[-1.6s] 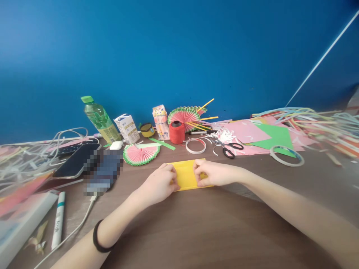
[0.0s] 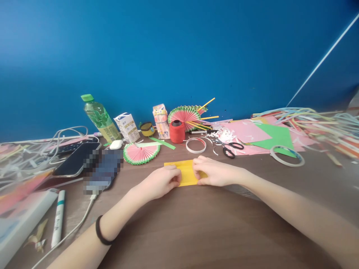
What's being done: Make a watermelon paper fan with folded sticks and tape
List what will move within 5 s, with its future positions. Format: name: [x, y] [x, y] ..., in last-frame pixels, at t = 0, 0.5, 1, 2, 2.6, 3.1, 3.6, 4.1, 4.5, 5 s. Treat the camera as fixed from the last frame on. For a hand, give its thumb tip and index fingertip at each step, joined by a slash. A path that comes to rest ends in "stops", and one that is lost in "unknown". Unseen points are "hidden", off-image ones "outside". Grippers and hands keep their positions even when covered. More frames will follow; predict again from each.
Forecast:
yellow paper sheet folded into a stick: [187, 173] [187, 172] [187, 171] [187, 170] [187, 168] [187, 168] [187, 168] stops
left hand: [176, 183]/[177, 185] [178, 179]/[178, 183] [179, 179]/[177, 184] [177, 175]/[175, 179] [177, 172]/[177, 176] [178, 173]/[175, 178] [176, 170]/[176, 174] stops
right hand: [199, 184]/[201, 181] [198, 178]/[202, 181] [199, 179]/[199, 177] [199, 174]/[200, 176] [200, 171]/[202, 174] [201, 169]/[200, 172] [199, 167]/[199, 170] [198, 168]/[200, 169] stops

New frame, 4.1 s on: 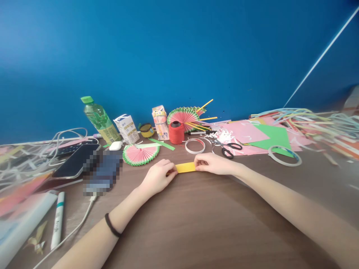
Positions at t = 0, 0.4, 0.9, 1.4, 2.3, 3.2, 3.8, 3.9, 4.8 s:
yellow paper sheet folded into a stick: [186, 167] [186, 167] [185, 166] [184, 166] [183, 165] [182, 165] [181, 163] [182, 162] [173, 154]
green paper sheet: [273, 138] [273, 138] [273, 138] [273, 138] [273, 138] [273, 138] [273, 138] [273, 138] [265, 132]
left hand: [175, 172]/[174, 175] [173, 170]/[175, 173] [175, 170]/[173, 174] [170, 168]/[172, 170] [170, 165]/[170, 169] [176, 172]/[179, 163] [178, 174]/[180, 165] [178, 173]/[180, 164] [171, 166]/[166, 156]
right hand: [197, 168]/[199, 169] [196, 166]/[198, 168] [195, 168]/[198, 167] [193, 165]/[198, 164] [194, 161]/[198, 164] [189, 171]/[183, 164] [189, 172]/[181, 161] [190, 169]/[182, 161] [258, 137]/[247, 136]

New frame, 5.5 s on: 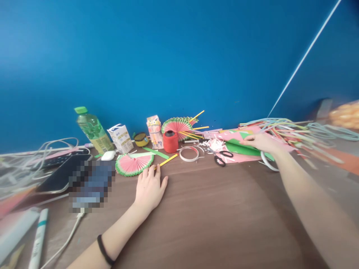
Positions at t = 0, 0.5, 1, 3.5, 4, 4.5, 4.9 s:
pink square paper sheet: hidden hidden hidden [243, 144] [214, 124] [183, 200] [180, 198]
left hand: [165, 176]/[159, 166] [164, 177]/[159, 166] [164, 177]/[160, 167] [164, 177]/[159, 166] [163, 176]/[158, 166] [154, 173]/[159, 163] [165, 176]/[167, 175]

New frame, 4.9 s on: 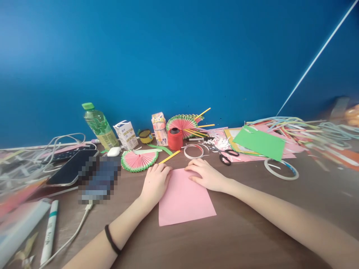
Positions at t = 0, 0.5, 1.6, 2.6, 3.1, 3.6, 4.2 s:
pink square paper sheet: [185, 194] [187, 185] [180, 171] [181, 168] [181, 170] stops
left hand: [170, 173]/[172, 171] [184, 193]/[186, 185] [182, 192]/[178, 186] [175, 180]/[173, 184] [172, 183]/[170, 188] [167, 186]/[167, 191] [167, 186]/[166, 191]
right hand: [190, 177]/[184, 172] [193, 169]/[189, 165] [191, 193]/[189, 185] [190, 177]/[196, 180] [189, 182]/[199, 183] [189, 185]/[200, 184] [189, 185]/[199, 185]

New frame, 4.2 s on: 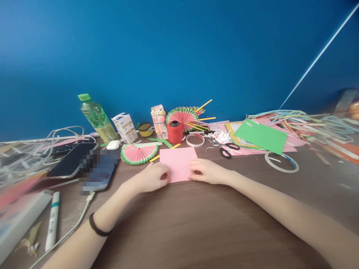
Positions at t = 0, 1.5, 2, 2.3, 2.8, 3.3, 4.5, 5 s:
left hand: [167, 178]/[165, 183] [161, 179]/[162, 183] [172, 183]/[179, 185] [174, 181]/[179, 184] [175, 182]/[180, 184] [177, 181]/[178, 182] [170, 180]/[170, 183] [170, 179]/[169, 182]
right hand: [189, 178]/[199, 177] [189, 178]/[198, 179] [189, 178]/[199, 178] [191, 178]/[203, 176] [205, 177]/[214, 169] [197, 180]/[198, 180] [201, 175]/[201, 178] [195, 177]/[199, 177]

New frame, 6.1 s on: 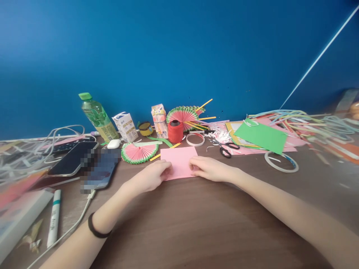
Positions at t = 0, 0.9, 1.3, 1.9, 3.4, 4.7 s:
left hand: [163, 176]/[169, 178] [173, 189]/[179, 178] [172, 190]/[179, 177] [165, 178]/[167, 182] [170, 172]/[169, 179] [173, 178]/[178, 179]
right hand: [194, 173]/[192, 173] [191, 183]/[184, 180] [200, 187]/[192, 183] [199, 177]/[200, 177] [195, 171]/[195, 175] [193, 175]/[186, 175]

